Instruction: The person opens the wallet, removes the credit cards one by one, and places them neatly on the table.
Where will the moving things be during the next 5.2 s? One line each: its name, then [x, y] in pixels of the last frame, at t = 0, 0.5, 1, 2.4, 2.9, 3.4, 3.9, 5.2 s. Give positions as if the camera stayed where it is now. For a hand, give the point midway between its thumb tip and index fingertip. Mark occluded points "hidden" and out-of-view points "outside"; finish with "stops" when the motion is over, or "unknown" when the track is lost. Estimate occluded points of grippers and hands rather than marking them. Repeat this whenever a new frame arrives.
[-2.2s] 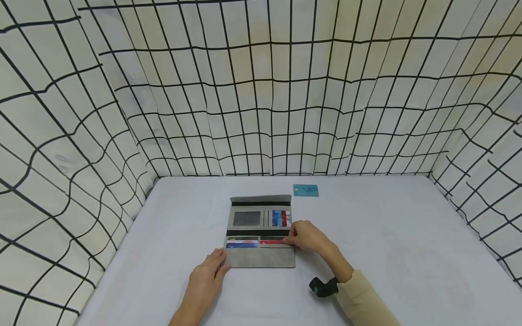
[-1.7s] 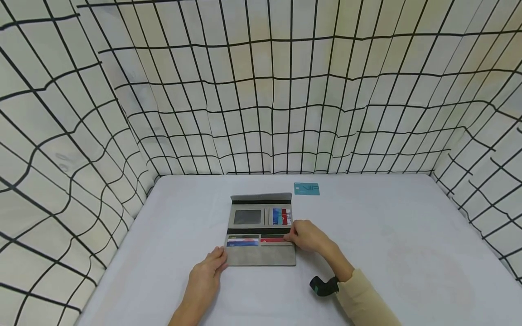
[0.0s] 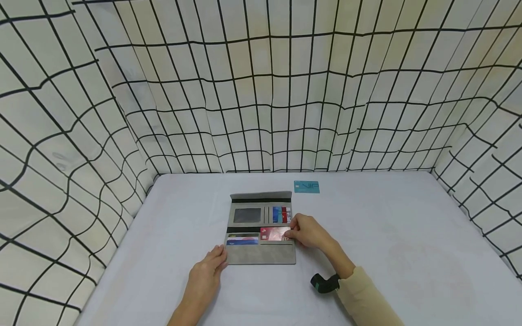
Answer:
red VIP card: [276, 235] [276, 234] [276, 233] [277, 227] [287, 218] [305, 209] [310, 205] [308, 200]
right hand: [278, 231] [278, 229] [278, 231] [278, 224] [287, 216] [306, 208] [311, 204] [310, 201]

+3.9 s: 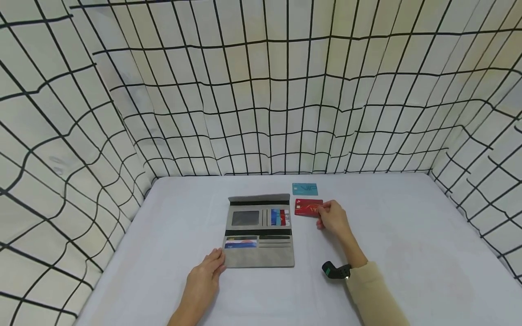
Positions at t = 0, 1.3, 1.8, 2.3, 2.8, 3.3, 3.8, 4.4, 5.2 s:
right hand: [309, 207] [308, 203] [309, 202] [307, 203] [291, 204] [265, 219] [248, 235] [243, 243] [243, 243]

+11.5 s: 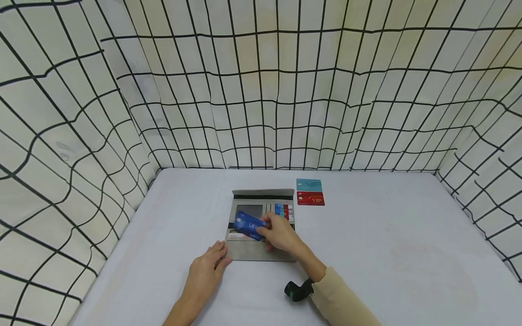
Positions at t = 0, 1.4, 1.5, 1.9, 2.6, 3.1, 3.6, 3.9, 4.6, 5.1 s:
dark blue VIP card: [250, 225] [313, 204] [313, 206] [313, 211] stops
right hand: [248, 226] [312, 203] [313, 204] [313, 208] [313, 211] [314, 210] [315, 210] [312, 206] [280, 208] [258, 222]

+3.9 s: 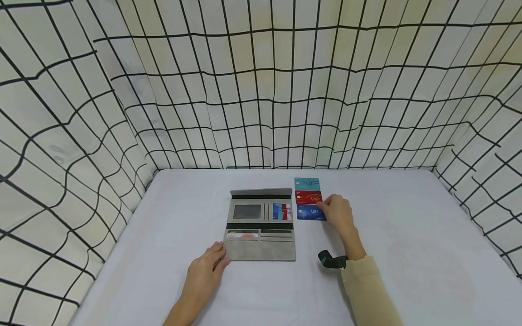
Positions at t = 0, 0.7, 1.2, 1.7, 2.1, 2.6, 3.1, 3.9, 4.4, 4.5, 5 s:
right hand: [310, 205] [278, 207] [256, 222] [246, 233] [245, 233] [244, 234] [243, 234] [242, 234] [240, 235] [241, 234] [244, 232]

